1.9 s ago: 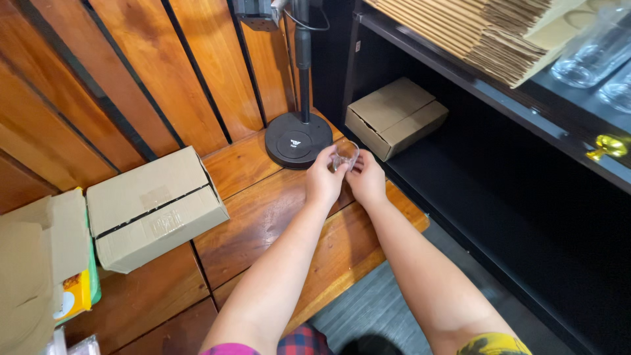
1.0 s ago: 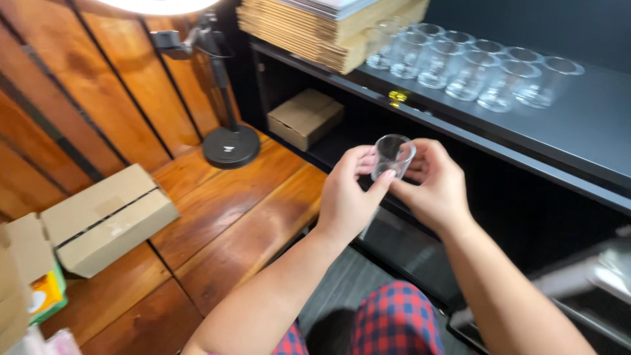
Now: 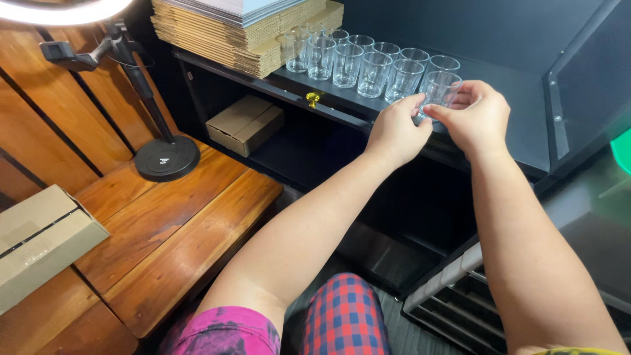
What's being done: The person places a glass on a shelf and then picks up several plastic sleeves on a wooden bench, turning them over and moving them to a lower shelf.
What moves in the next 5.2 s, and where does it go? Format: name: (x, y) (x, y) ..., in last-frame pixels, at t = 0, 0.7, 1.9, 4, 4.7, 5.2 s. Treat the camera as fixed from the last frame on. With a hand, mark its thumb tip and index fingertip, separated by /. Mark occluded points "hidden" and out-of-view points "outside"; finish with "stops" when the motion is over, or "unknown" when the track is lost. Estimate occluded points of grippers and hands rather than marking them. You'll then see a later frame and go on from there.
left hand: (429, 120)/(422, 97) (428, 120)/(420, 97) (319, 283)/(321, 269) (211, 350)/(215, 347) outside outside

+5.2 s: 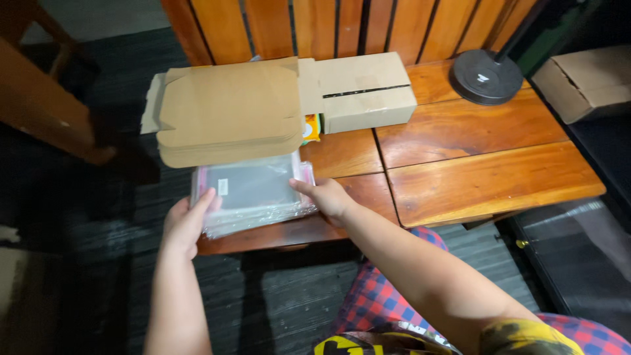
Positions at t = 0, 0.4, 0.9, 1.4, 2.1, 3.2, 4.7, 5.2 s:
stack of clear plastic sleeves: (254, 195) (259, 202) (264, 211) (305, 207) (522, 153) (528, 151) stops
left hand: (219, 188)/(212, 196) (226, 202)/(220, 214) (240, 222)/(232, 211) (288, 221)/(276, 211) (516, 142)/(475, 120) (504, 149)/(485, 130) (546, 172)/(531, 157) outside
right hand: (282, 185)/(297, 189) (289, 194)/(311, 196) (306, 207)/(315, 200) (363, 206)/(369, 188) (574, 157)/(591, 160) (575, 177)/(592, 177) outside outside

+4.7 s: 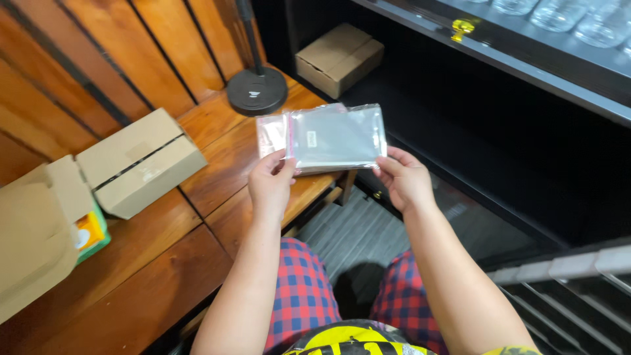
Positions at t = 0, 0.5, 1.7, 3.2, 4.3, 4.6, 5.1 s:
clear plastic sleeve pack with label: (335, 137) (473, 161) (521, 200) (530, 200) stops
left hand: (295, 161)/(285, 152) (425, 167)/(420, 155) (483, 190)/(470, 189) (292, 166)/(289, 165) (269, 165)/(262, 163) stops
right hand: (377, 158)/(384, 148) (511, 196)/(521, 190) (549, 241)/(543, 242) (397, 158)/(401, 155) (352, 136)/(352, 136) (352, 141)/(353, 140) (352, 145)/(355, 144)

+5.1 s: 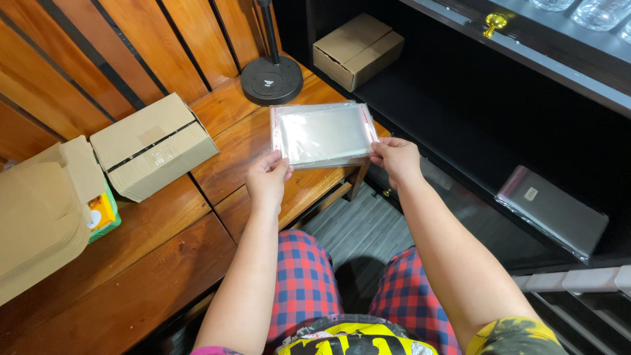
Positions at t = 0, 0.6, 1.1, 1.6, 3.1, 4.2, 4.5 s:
clear plastic sleeve pack with pink strip: (324, 133) (329, 133) (379, 137) (502, 177) (554, 203) stops
left hand: (287, 161)/(278, 154) (289, 160)/(281, 153) (329, 159)/(322, 148) (446, 176)/(447, 165) (503, 193)/(494, 187) (509, 193)/(497, 187) (489, 191)/(479, 187)
right hand: (372, 144)/(374, 143) (376, 145)/(376, 143) (423, 159)/(424, 155) (543, 219)/(544, 216) (569, 246)/(566, 248) (573, 247)/(568, 247) (555, 244)/(539, 247)

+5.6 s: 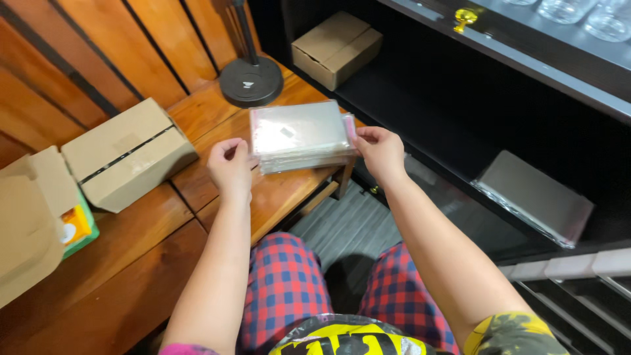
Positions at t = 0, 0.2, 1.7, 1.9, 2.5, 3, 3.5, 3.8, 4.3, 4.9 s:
clear plastic sleeve pack with label: (298, 128) (299, 128) (304, 139) (305, 139) (314, 138) (440, 161) (532, 181) (546, 180) (544, 187) (542, 191)
left hand: (246, 142)/(241, 140) (254, 143)/(246, 138) (261, 158)/(253, 153) (260, 157)/(253, 153) (270, 158)/(264, 152) (387, 172)/(381, 160) (474, 177)/(470, 167) (496, 172)/(491, 163) (494, 177)/(491, 169) (491, 179)/(484, 172)
right hand: (353, 139)/(358, 131) (342, 138)/(350, 136) (346, 153)/(350, 154) (345, 154)/(350, 156) (358, 157)/(364, 154) (482, 198)/(488, 193) (564, 227)/(568, 224) (573, 230)/(576, 228) (580, 230)/(578, 230) (580, 236)/(559, 240)

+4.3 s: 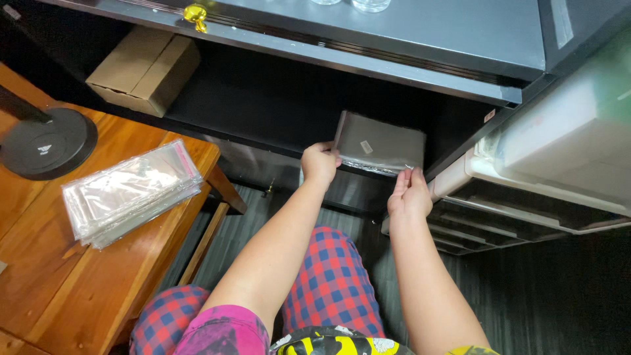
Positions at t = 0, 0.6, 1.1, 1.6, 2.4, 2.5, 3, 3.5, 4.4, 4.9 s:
narrow clear plastic sleeve pack: hidden hidden hidden hidden (120, 182) (120, 182) (112, 187) (104, 194) (109, 189) (244, 157)
left hand: (337, 152)/(334, 145) (336, 155)/(330, 149) (329, 154)/(321, 152) (244, 189)/(245, 185) (62, 225)/(52, 220) (67, 224)/(57, 218) (66, 228)/(58, 223) (45, 239)/(44, 236) (52, 233)/(51, 230) (190, 186)/(187, 179)
right hand: (419, 169)/(420, 169) (419, 176)/(406, 185) (413, 171)/(400, 187) (330, 169)/(337, 182) (185, 173)/(197, 163) (181, 171)/(192, 162) (172, 177)/(177, 167) (160, 184)/(169, 178) (176, 180)/(183, 172) (300, 166)/(306, 160)

